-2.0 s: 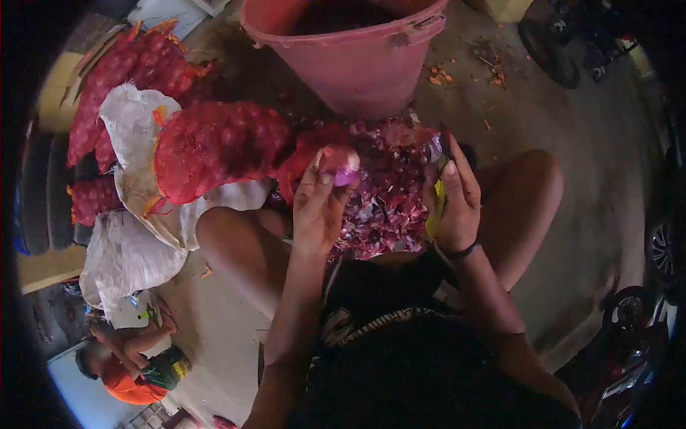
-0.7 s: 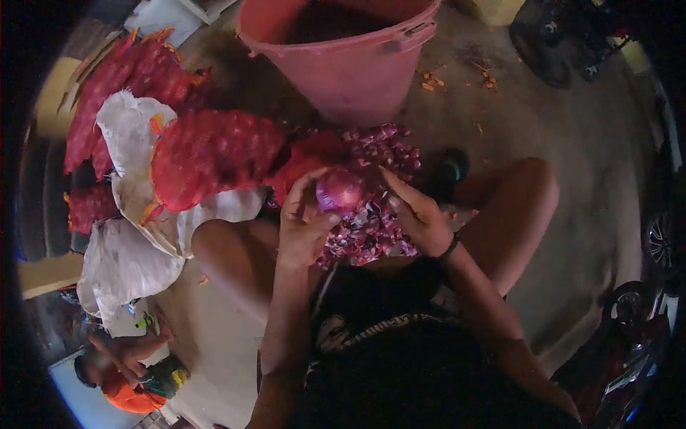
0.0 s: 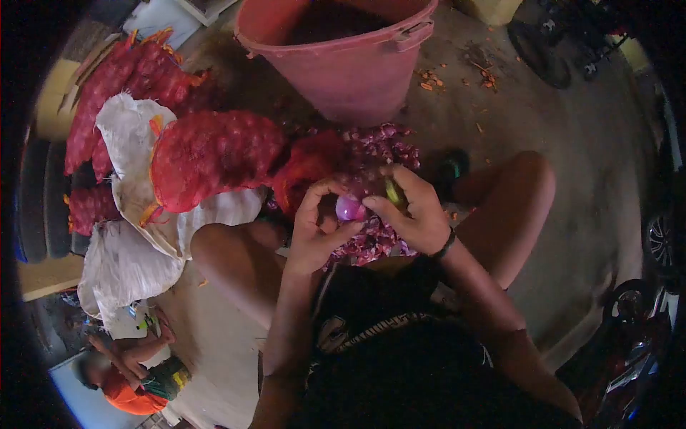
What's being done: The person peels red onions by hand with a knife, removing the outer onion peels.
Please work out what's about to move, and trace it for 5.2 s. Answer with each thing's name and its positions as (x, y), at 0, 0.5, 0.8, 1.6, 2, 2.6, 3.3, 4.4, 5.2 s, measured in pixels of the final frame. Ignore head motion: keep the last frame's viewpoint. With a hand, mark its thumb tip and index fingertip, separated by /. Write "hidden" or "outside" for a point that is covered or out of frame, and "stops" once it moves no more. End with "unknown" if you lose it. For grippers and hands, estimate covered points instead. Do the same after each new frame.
small knife with yellow-green handle: (392, 190) (407, 183) (370, 205) (369, 200) (369, 205) (390, 188) (434, 168) (385, 189) (361, 175)
purple-red onion: (349, 205) (335, 194) (337, 186) (338, 188) (338, 186) (339, 187) (356, 191) hidden hidden
left hand: (358, 228)/(342, 189) (324, 215)/(314, 178) (349, 210)/(320, 176) (352, 211)/(325, 183) (349, 206)/(323, 187) (340, 208)/(316, 172) (334, 190)/(341, 170) (305, 194)/(296, 192) (336, 178)/(333, 172)
right hand: (371, 199)/(378, 176) (385, 192)/(388, 185) (374, 220)/(367, 176) (374, 211)/(364, 178) (372, 216)/(364, 178) (393, 188)/(381, 164) (406, 169)/(410, 162) (366, 197)/(386, 194) (354, 179)/(349, 165)

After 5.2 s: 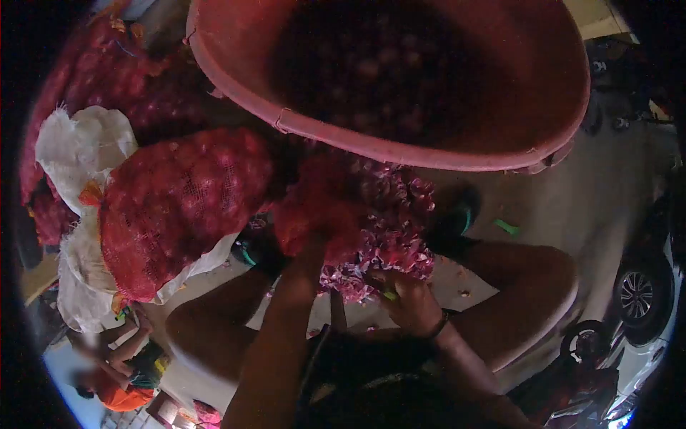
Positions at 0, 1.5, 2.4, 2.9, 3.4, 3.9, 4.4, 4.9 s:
small knife with yellow-green handle: (388, 293) (386, 417) (402, 400) (420, 395) (389, 383) (388, 398) (397, 419) (403, 412)
pale pink-red onion: hidden (360, 392) (372, 390) (370, 380) (354, 367) (361, 382) (364, 402) (362, 383)
left hand: (337, 215)/(333, 204) (362, 408)/(346, 375) (351, 409)/(363, 363) (361, 396)/(360, 359) (357, 380)/(337, 357) (366, 393)/(345, 373) (356, 418)/(356, 382) (333, 397)/(359, 362)
right hand: (378, 295)/(374, 272) (383, 421)/(393, 404) (397, 405)/(396, 390) (423, 395)/(409, 370) (385, 390)/(398, 360) (386, 395)/(388, 392) (404, 427)/(380, 400) (411, 419)/(390, 395)

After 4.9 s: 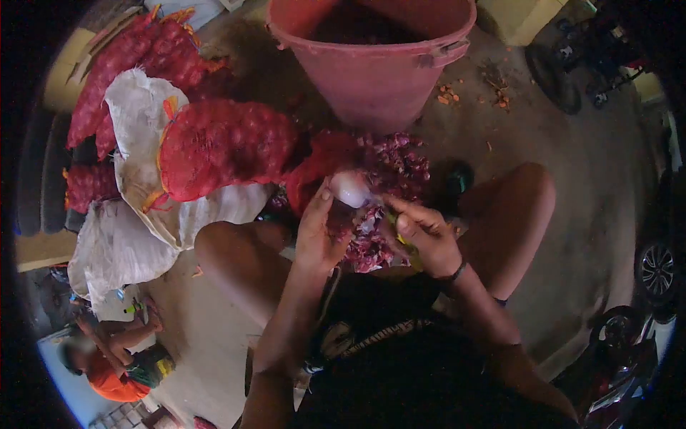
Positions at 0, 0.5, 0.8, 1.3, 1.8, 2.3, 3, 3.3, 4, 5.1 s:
small knife with yellow-green handle: (392, 220) (423, 199) (385, 218) (387, 226) (385, 231) (386, 233) (381, 240) (378, 235) (411, 220) (380, 229)
pale pink-red onion: (350, 189) (346, 210) (345, 199) (348, 214) (355, 217) (354, 220) (351, 219) (354, 219) (372, 218) (349, 207)
left hand: (324, 189)/(348, 169) (333, 220)/(342, 180) (346, 214)/(334, 176) (346, 224)/(344, 191) (352, 229)/(349, 195) (350, 227)/(351, 197) (346, 223)/(352, 194) (348, 224)/(353, 197) (376, 245)/(365, 195) (339, 213)/(345, 187)
right hand: (400, 220)/(377, 199) (424, 171)/(412, 153) (383, 222)/(395, 174) (375, 229)/(371, 189) (388, 240)/(381, 201) (384, 241)/(376, 208) (380, 248)/(372, 213) (381, 245)/(370, 214) (392, 224)/(393, 195) (376, 237)/(373, 197)

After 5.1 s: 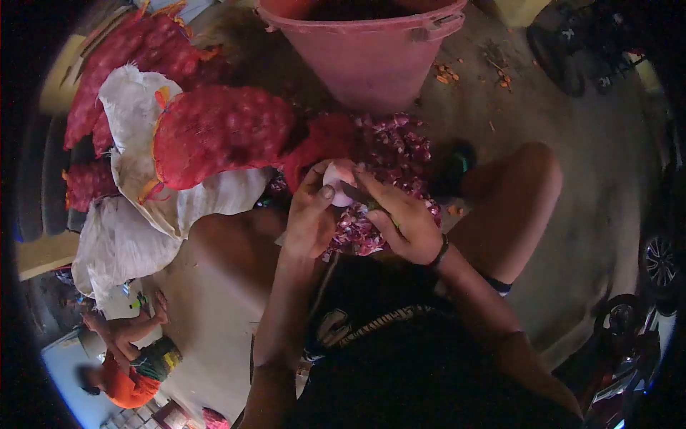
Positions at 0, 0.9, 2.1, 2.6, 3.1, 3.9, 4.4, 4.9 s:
small knife with yellow-green handle: (374, 205) (395, 183) (398, 188) (398, 189) (378, 186) (362, 159) (371, 169) (374, 165)
pale pink-red onion: (341, 183) (362, 205) (344, 188) (332, 172) hidden hidden hidden hidden
left hand: (330, 189)/(338, 163) (365, 217)/(355, 174) (310, 187)/(334, 164) (325, 160)/(333, 150) (312, 172)/(308, 169) (335, 150)/(332, 145) (336, 153)/(334, 146) (316, 173)/(319, 158)
right hand: (371, 214)/(365, 171) (376, 184)/(385, 170) (398, 183)/(390, 156) (394, 190)/(391, 166) (373, 187)/(368, 163) (355, 162)/(350, 145) (366, 177)/(361, 154) (361, 168)/(362, 144)

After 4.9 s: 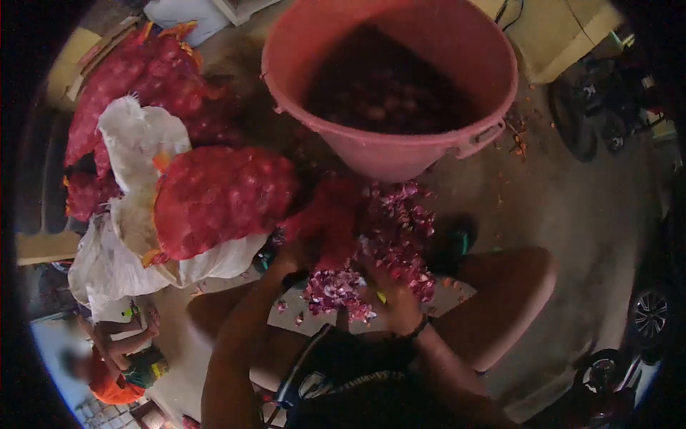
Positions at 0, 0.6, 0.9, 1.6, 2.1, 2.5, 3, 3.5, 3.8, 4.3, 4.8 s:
small knife with yellow-green handle: (376, 290) (371, 328) (375, 347) (379, 329) (373, 334) (380, 323) (386, 345) (391, 299) (371, 343) (375, 341) (384, 332)
dark purple-red onion: hidden (329, 322) (341, 320) (328, 310) (338, 321) (345, 322) (348, 318) (343, 320) (342, 310) (342, 314) (354, 324)
left hand: (319, 253)/(323, 236) (320, 335)/(318, 295) (343, 330)/(336, 299) (319, 318)/(319, 294) (345, 329)/(329, 308) (354, 329)/(338, 309) (335, 334)/(332, 296) (328, 328)/(331, 299) (342, 319)/(335, 302) (346, 325)/(336, 302) (348, 340)/(341, 311)
right hand: (364, 292)/(368, 264) (370, 340)/(368, 308) (365, 353)/(377, 316) (373, 336)/(380, 304) (363, 345)/(367, 309) (372, 332)/(374, 303) (385, 335)/(369, 314) (387, 303)/(390, 278) (364, 344)/(373, 313) (371, 343)/(377, 318) (384, 335)/(386, 308)

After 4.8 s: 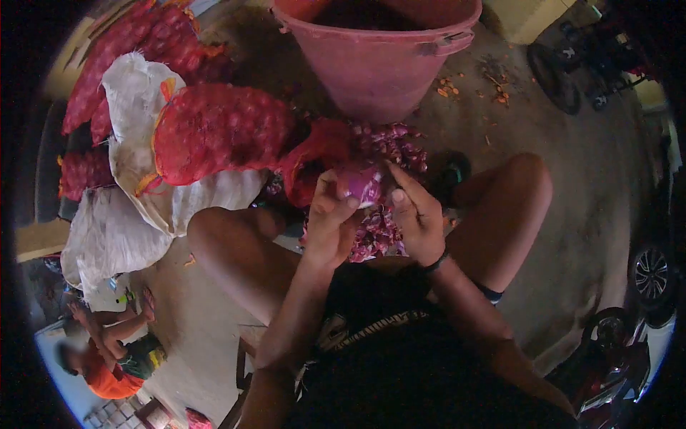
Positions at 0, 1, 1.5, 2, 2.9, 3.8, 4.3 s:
small knife with yellow-green handle: (392, 195) (408, 189) (375, 210) (409, 192) (384, 201) (383, 211) (404, 192)
dark purple-red onion: (359, 184) (345, 180) (343, 179) (356, 194) (344, 174) (347, 180) (355, 184)
left hand: (355, 201)/(344, 175) (333, 186)/(335, 164) (346, 190)/(342, 169) (352, 216)/(345, 170) (347, 188)/(339, 159) (347, 192)/(343, 164) (354, 201)/(339, 159)
right hand: (393, 198)/(390, 168) (402, 196)/(409, 160) (370, 219)/(369, 180) (405, 184)/(398, 162) (383, 214)/(383, 174) (377, 216)/(374, 177) (396, 198)/(392, 170)

